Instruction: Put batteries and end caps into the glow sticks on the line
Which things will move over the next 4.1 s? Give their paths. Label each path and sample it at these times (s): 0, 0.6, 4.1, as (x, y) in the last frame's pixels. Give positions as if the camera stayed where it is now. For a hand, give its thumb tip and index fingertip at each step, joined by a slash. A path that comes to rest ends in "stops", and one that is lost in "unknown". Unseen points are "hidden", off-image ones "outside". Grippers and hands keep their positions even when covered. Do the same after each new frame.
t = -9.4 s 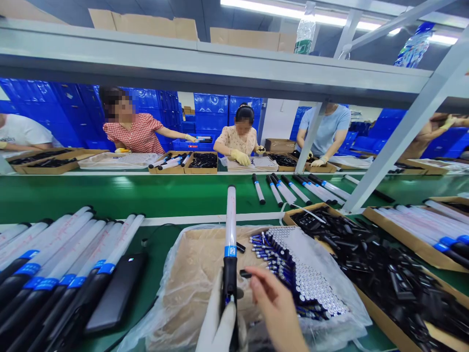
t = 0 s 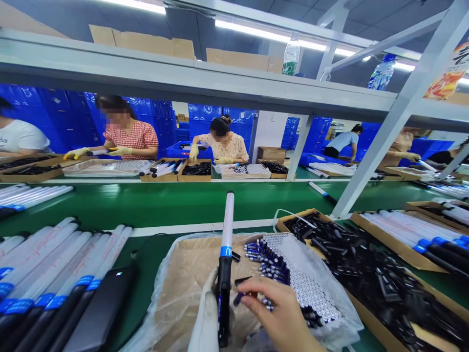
purple battery: (238, 298) (218, 307) hidden
left hand: (216, 294)/(219, 277) (225, 314)/(215, 273) (214, 305)/(218, 277)
right hand: (242, 297)/(238, 292) (266, 281)/(255, 281) (220, 319)/(214, 305)

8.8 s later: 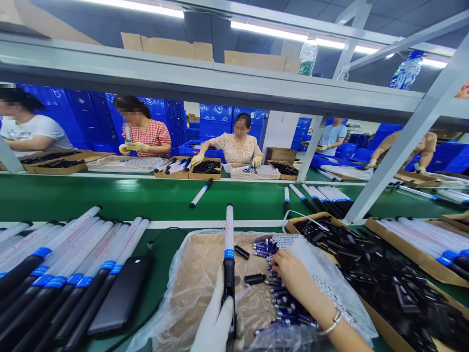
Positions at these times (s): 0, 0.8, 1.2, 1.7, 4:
purple battery: hidden (240, 297) (230, 296) hidden hidden
left hand: (227, 291)/(224, 270) (225, 291)/(228, 276) (234, 291)/(223, 268) (236, 293)/(237, 280) (224, 298)/(234, 293)
right hand: (275, 266)/(271, 268) (244, 283)/(238, 281) (247, 277)/(244, 270) (269, 273)/(265, 278) (238, 308)/(237, 299)

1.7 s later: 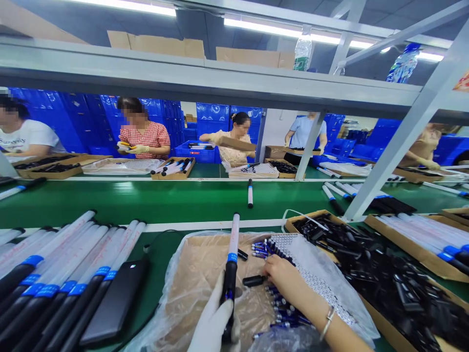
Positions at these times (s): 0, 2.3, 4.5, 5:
glow stick with black handle: hidden hidden (5, 286) (158, 265)
left hand: (232, 297)/(234, 283) (219, 303)/(230, 297) outside (95, 343)/(97, 330)
right hand: (267, 274)/(263, 280) (234, 314)/(232, 305) unknown

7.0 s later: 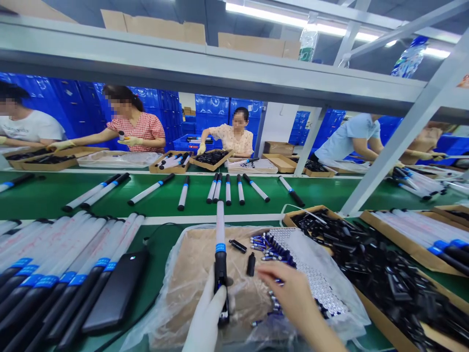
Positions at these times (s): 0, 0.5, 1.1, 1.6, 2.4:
glow stick with black handle: (221, 252) (225, 250) (230, 251) (234, 251) (235, 251)
purple battery: hidden hidden (270, 268) (253, 282) (228, 305)
left hand: (228, 278)/(220, 260) (224, 283)/(230, 274) (233, 288)/(218, 261) (227, 279)/(234, 275) (226, 279)/(230, 278)
right hand: (257, 273)/(250, 270) (269, 255)/(264, 254) (269, 267)/(263, 270) (255, 271)/(252, 265) (231, 291)/(228, 273)

